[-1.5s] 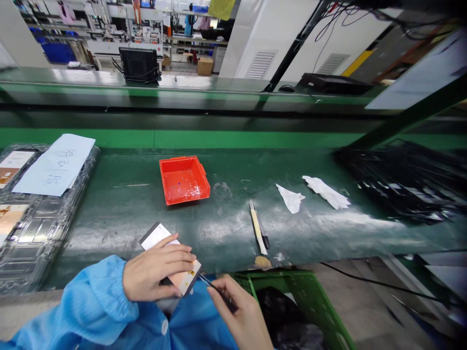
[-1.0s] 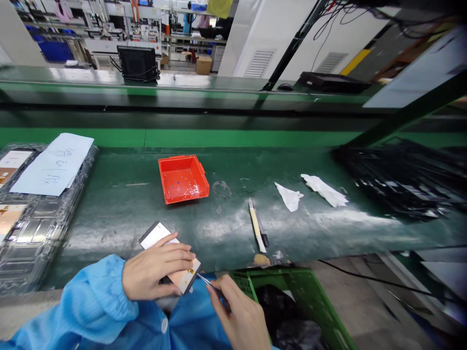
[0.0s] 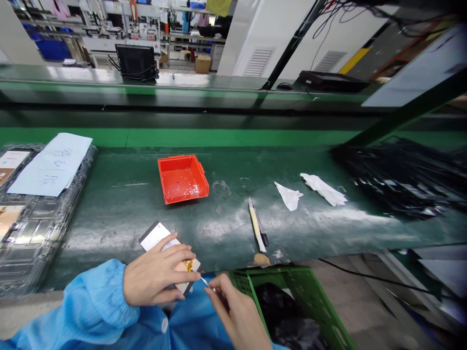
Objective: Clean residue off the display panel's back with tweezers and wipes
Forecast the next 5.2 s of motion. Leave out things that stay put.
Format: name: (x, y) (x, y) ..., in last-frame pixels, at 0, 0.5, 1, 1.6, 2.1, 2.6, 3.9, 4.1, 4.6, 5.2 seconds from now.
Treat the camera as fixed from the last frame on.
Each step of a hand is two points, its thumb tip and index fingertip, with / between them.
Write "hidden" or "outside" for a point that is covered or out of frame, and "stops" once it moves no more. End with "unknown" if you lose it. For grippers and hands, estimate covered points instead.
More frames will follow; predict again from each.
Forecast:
left hand: (185, 294)/(202, 277) (185, 297)/(201, 267) stops

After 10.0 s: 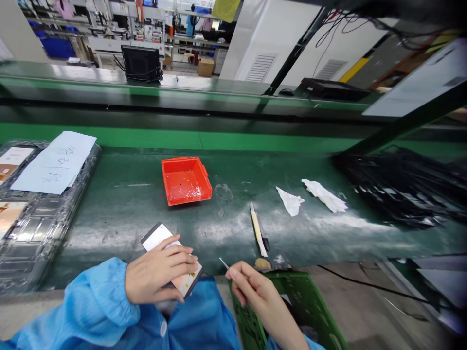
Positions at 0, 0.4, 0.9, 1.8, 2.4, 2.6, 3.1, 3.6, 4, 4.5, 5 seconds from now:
phone display panel: (171, 260) (171, 248) stops
metal tweezers: (232, 272) (228, 264) (227, 259) (230, 257) (237, 256) (225, 247) (176, 163) (170, 168) (170, 168) (170, 169) (153, 163)
craft knife with cream handle: (258, 229) (258, 229) (258, 229) (258, 229) (258, 229) (258, 229) (260, 230) (251, 200) (203, 181) (200, 178) (197, 176)
left hand: (188, 302)/(203, 269) (198, 274)/(204, 248) (209, 243)/(204, 248) (213, 240)/(207, 249) (184, 181)/(187, 184) (212, 216)/(218, 210) (181, 174)/(186, 178) (174, 170)/(176, 170) (173, 172)/(177, 173) (173, 170)/(177, 172) (159, 167)/(162, 162)
right hand: (231, 266)/(230, 281) (225, 264)/(226, 271) (222, 261)/(223, 261) (229, 258)/(225, 254) (232, 256)/(232, 258) (228, 250)/(224, 249) (260, 215)/(263, 220) (250, 199)/(245, 201) (200, 179)/(192, 179) (187, 181)/(183, 180) (195, 174)/(193, 171)

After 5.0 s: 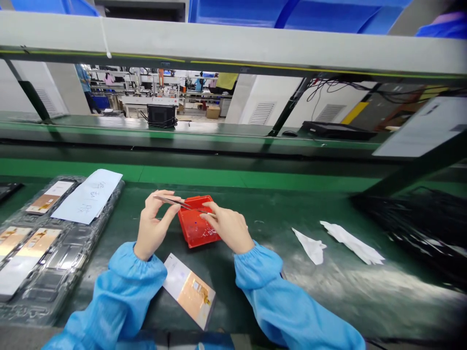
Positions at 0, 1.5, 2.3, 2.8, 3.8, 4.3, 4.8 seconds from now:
phone display panel: (187, 290) (182, 295) (181, 301) stops
metal tweezers: (173, 201) outside outside outside outside outside outside
craft knife with cream handle: (209, 214) (248, 266) stops
left hand: (178, 205)/(180, 201) (202, 347)/(214, 296) outside/(213, 301) outside/(212, 302) outside/(215, 322) outside/(213, 332) outside/(210, 301)
right hand: (207, 211)/(206, 209) outside/(228, 346) outside outside (219, 348)/outside (219, 341)/outside (219, 344)/outside

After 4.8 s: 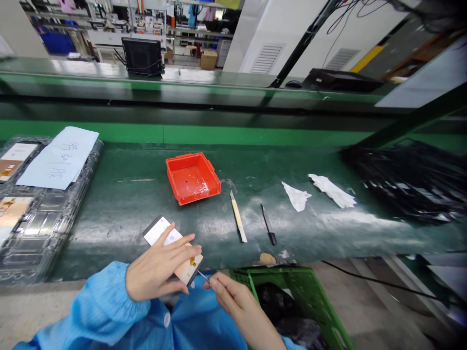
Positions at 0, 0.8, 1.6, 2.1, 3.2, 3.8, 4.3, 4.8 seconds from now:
phone display panel: (172, 252) (171, 252) (171, 253) (171, 251) (171, 251) (171, 242) (177, 250) (177, 250)
metal tweezers: (212, 284) (212, 284) (211, 285) (211, 285) (210, 289) (222, 270) (231, 249) (240, 235)
left hand: (191, 294)/(201, 249) (190, 296)/(200, 242) (186, 287)/(199, 238) (185, 287)/(199, 239) (186, 285)/(199, 240) (189, 254)/(198, 230) (213, 227)/(206, 237) (225, 215)/(218, 219)
right hand: (209, 279)/(211, 294) (210, 279)/(210, 295) (210, 279)/(211, 295) (210, 281)/(211, 298) (207, 283)/(209, 298) (223, 273)/(219, 278) (231, 254)/(226, 252) (233, 233)/(228, 230)

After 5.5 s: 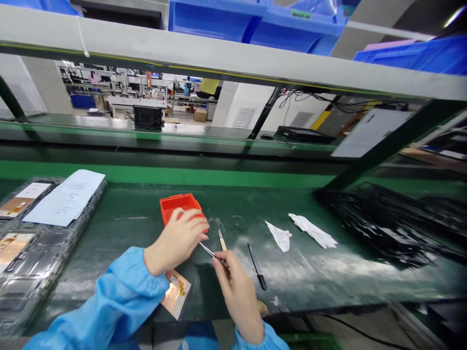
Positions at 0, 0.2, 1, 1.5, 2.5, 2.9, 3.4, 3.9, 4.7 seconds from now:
metal tweezers: (215, 256) (215, 255) (171, 203) (175, 207) (149, 212) (192, 269) (186, 279) (185, 276) (195, 321)
craft knife with cream handle: (223, 245) (223, 245) (234, 231) (199, 223) (219, 217) (228, 257) stops
small triangular white wipe: (279, 236) (279, 236) (279, 236) (279, 236) (279, 236) (279, 236) (278, 233) (285, 231) (302, 224)
left hand: (202, 233)/(208, 227) (213, 247)/(205, 253) (173, 203)/(175, 203) (176, 206)/(180, 210) (153, 215)/(157, 209) (183, 273)/(197, 275) (175, 277)/(187, 285) (178, 278)/(185, 281) (198, 344)/outside
right hand: (216, 259)/(213, 260) (211, 251)/(212, 246) (234, 233)/(227, 232) (198, 221)/(190, 216) (208, 213)/(206, 214) (212, 267)/(196, 270) (291, 226)/(296, 221) (318, 214)/(320, 209) (196, 313)/(194, 330)

